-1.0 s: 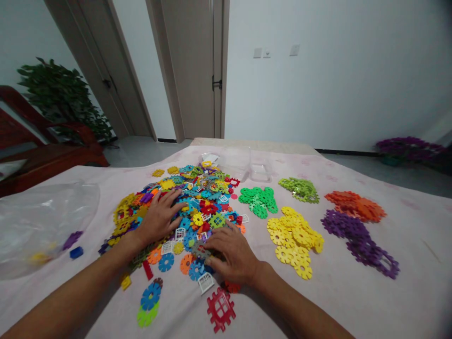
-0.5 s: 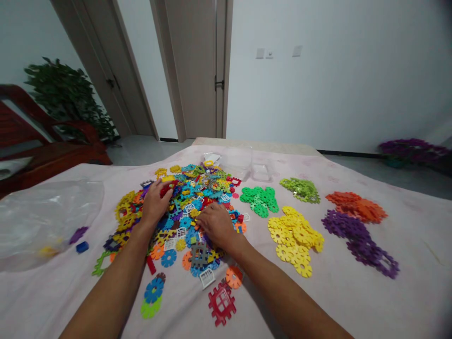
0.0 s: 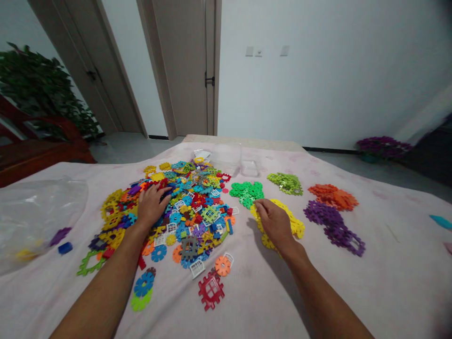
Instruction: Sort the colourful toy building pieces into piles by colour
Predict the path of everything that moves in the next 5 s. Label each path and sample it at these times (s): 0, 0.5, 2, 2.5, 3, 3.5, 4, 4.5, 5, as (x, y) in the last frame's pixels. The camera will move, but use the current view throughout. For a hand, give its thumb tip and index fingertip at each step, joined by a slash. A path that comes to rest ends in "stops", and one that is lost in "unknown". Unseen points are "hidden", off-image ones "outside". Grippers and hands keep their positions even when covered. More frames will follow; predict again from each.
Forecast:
heap of mixed colourful toy pieces: (168, 211) (166, 209) hidden (172, 208) (172, 207) (175, 207) stops
left hand: (169, 194)/(170, 188) (211, 260)/(221, 236) unknown
right hand: (258, 203)/(253, 205) (227, 257)/(224, 234) (211, 218)/(207, 213) (215, 215)/(210, 212) (213, 217)/(209, 212) stops

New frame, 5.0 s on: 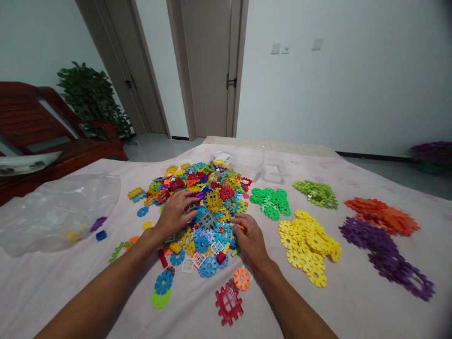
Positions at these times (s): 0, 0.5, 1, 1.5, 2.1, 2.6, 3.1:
left hand: (196, 210)/(199, 199) (177, 206)/(185, 199) (187, 208)/(193, 209) (189, 210)/(200, 206) (198, 200)/(202, 198) (172, 199)/(179, 196) (177, 212)/(181, 206)

